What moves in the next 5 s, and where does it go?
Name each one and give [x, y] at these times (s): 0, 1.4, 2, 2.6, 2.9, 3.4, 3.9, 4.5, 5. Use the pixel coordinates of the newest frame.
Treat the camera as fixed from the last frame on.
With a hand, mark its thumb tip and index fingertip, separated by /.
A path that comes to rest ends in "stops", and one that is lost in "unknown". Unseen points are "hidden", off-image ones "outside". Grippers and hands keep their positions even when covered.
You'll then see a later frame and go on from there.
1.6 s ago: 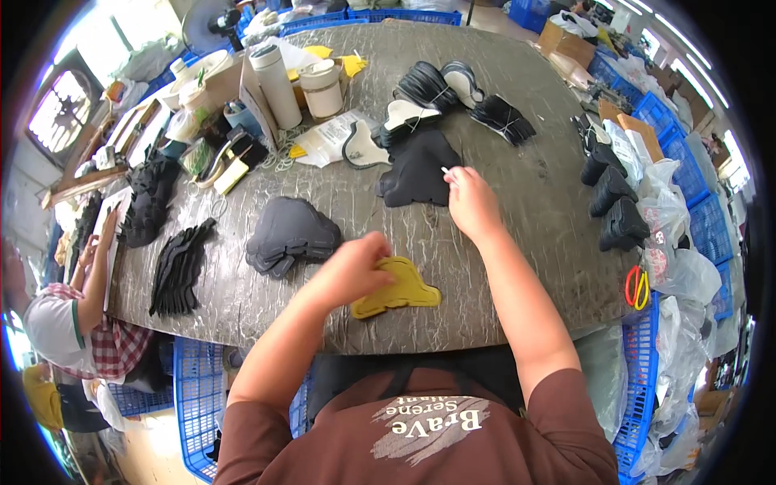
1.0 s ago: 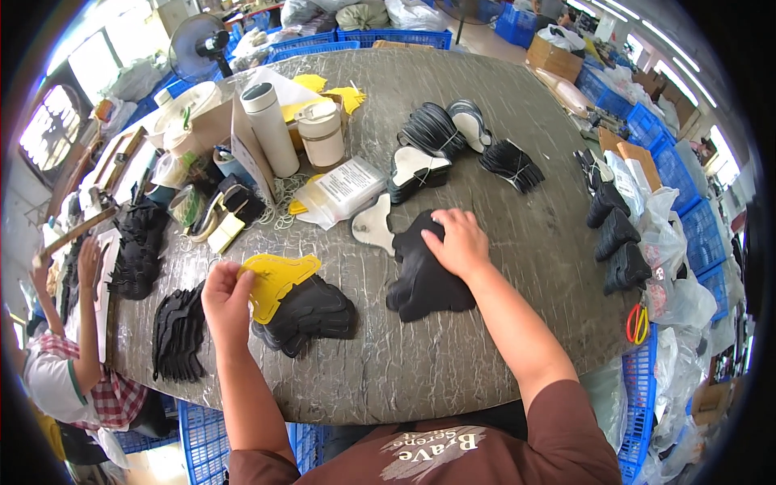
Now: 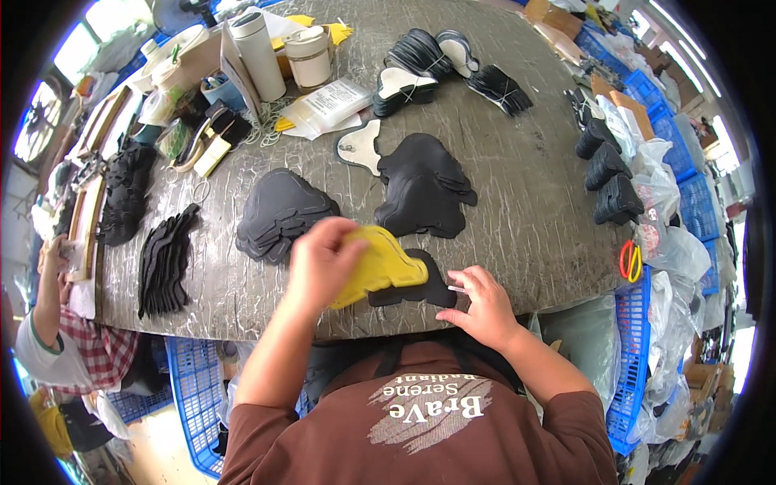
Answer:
yellow template: [376, 264] [418, 275] stops
white marking pen: [457, 289] [445, 287] [447, 284] [403, 276] [398, 275] [410, 254] [410, 250] [417, 236] [427, 233]
left hand: [356, 240]/[349, 228] [384, 306]/[384, 292] [431, 344]/[427, 293] [426, 326]/[424, 301] [427, 327]/[426, 304] [427, 323]/[426, 294] stops
right hand: [438, 318]/[449, 281] [436, 302]/[445, 284] [441, 298]/[446, 282] [393, 282]/[397, 279] [390, 279]/[395, 274] [402, 254]/[410, 251] [402, 250]/[410, 247] [409, 235]/[417, 234] [423, 229]/[429, 230]

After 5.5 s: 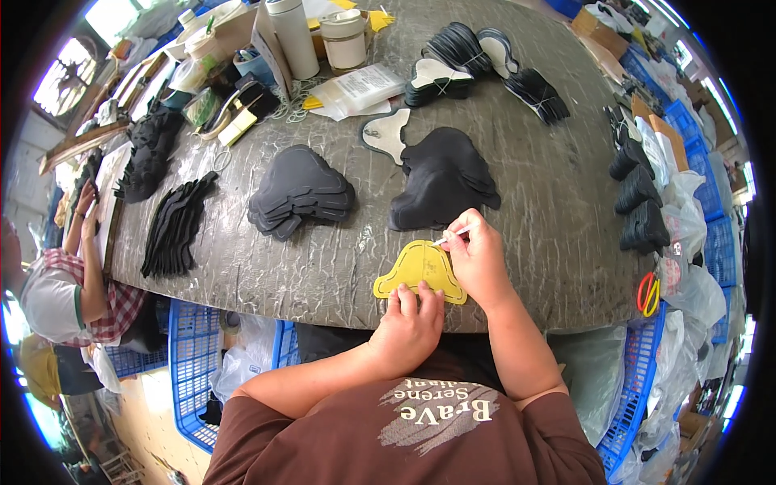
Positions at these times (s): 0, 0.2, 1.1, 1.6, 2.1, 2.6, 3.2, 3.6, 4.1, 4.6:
white marking pen: [453, 235] [462, 245] [486, 301] [481, 308] [409, 289] [407, 293] [408, 292] [412, 290] [439, 280] [445, 281]
right hand: [446, 233]/[455, 233] [454, 243]/[462, 244] [478, 299]/[486, 301] [472, 305]/[481, 307] [401, 292]/[406, 289] [398, 295]/[406, 292] [399, 296]/[411, 294] [404, 291]/[416, 290] [429, 279]/[437, 279] [435, 279]/[445, 279]

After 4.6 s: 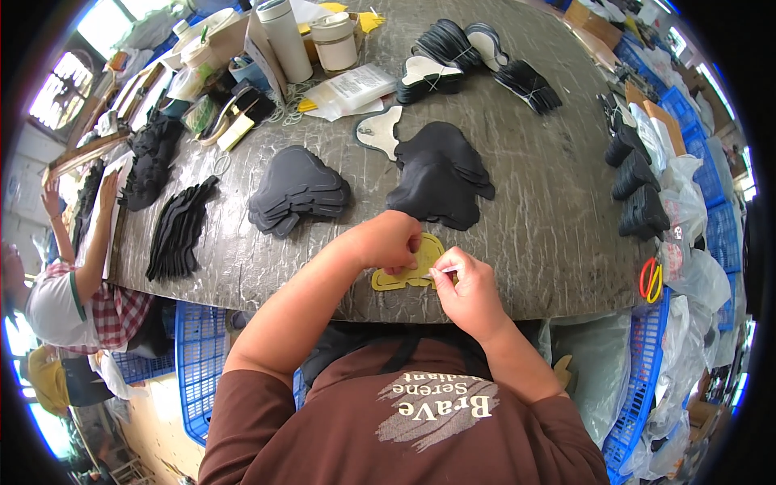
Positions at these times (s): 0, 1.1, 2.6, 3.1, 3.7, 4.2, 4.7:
yellow template: [417, 262] [417, 262] [268, 179] [399, 266] [424, 266] stops
white marking pen: [443, 273] [463, 285] [463, 214] [455, 277] [449, 285] stops
black bell-shaped fabric piece: [432, 192] [432, 192] [429, 191] [434, 272] hidden hidden hidden
left hand: [410, 266]/[407, 256] [410, 267]/[404, 255] [231, 182]/[244, 185] [383, 244]/[375, 226] [386, 302]/[386, 276] [387, 296]/[388, 280] [390, 295]/[391, 279]
right hand: [433, 271]/[442, 271] [456, 283]/[465, 283] [454, 221]/[467, 214] [438, 307]/[453, 269] [439, 301]/[450, 279] stops

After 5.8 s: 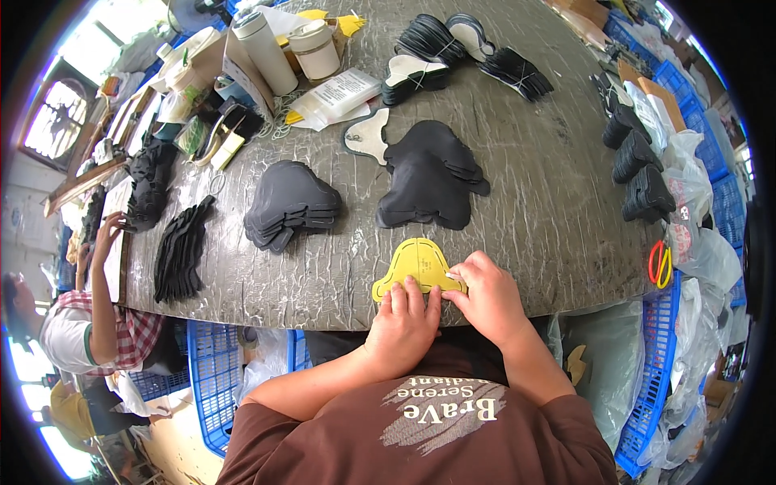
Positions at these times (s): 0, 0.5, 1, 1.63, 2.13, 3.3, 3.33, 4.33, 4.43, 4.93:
white marking pen: [455, 278] [452, 284] [452, 284] [451, 284] [451, 285] [406, 268] [407, 266] [421, 234] [426, 230] [437, 230]
left hand: [431, 335]/[433, 290] [427, 332]/[430, 293] [406, 338]/[397, 296] [406, 336]/[402, 296] [421, 342]/[421, 294] [428, 337]/[421, 303] [428, 336]/[421, 303] [426, 330]/[432, 289] stops

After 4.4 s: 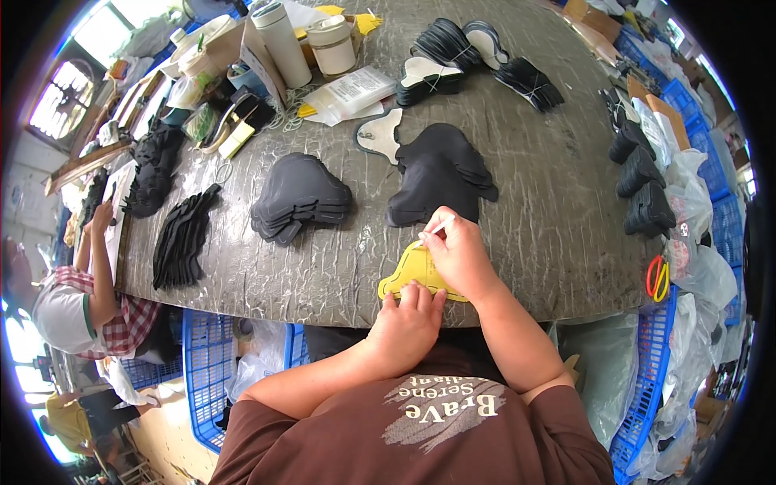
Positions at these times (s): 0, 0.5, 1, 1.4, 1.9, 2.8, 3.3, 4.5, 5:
white marking pen: [433, 232] [444, 232] [458, 237] [472, 264] [488, 294] [485, 298] [481, 295] [421, 285] [441, 274]
left hand: [427, 332]/[436, 291] [428, 333]/[435, 291] [428, 332]/[436, 291] [424, 332]/[433, 291] [423, 334]/[432, 293] [426, 320]/[434, 283] [421, 267]/[418, 256] stops
right hand: [422, 232]/[428, 234] [435, 230]/[444, 232] [450, 235]/[456, 239] [457, 264]/[466, 263] [473, 288]/[479, 291] [472, 296]/[481, 298] [470, 295]/[477, 296] [406, 289]/[412, 288] [425, 280]/[434, 278]

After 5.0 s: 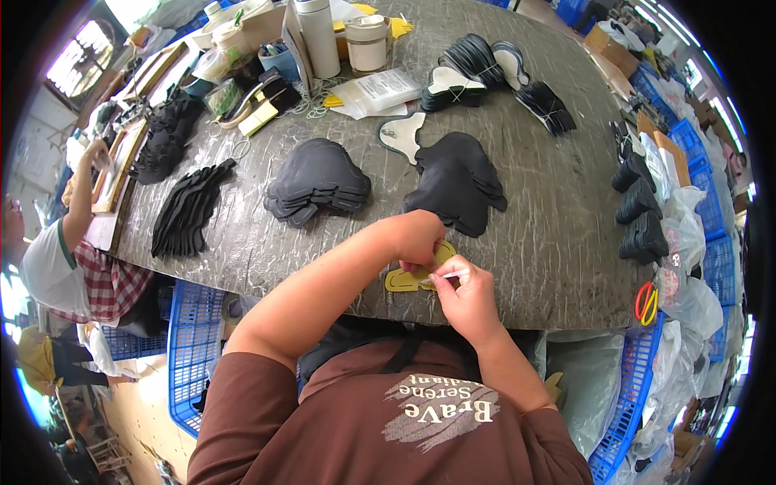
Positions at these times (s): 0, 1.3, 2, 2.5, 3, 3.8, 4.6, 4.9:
yellow template: [427, 269] [427, 269] [437, 270] [323, 155] [382, 208] [440, 281] [433, 271] [431, 263]
white marking pen: [447, 275] [473, 285] [508, 271] [476, 206] [471, 215] [476, 228] [456, 293] [454, 285]
black bell-shaped fabric piece: hidden hidden hidden [338, 187] [324, 170] stops
left hand: [429, 270]/[423, 260] [428, 271]/[420, 261] [425, 263]/[424, 235] [308, 150]/[304, 148] [355, 197]/[358, 197] [422, 261]/[427, 254] [398, 299]/[398, 269] [396, 295]/[399, 276]
right hand: [431, 278]/[440, 278] [462, 283]/[470, 285] [492, 266]/[494, 265] [463, 232]/[478, 211] [461, 236]/[475, 214] [483, 230]/[487, 232] [445, 308]/[459, 286] [445, 299]/[458, 281]

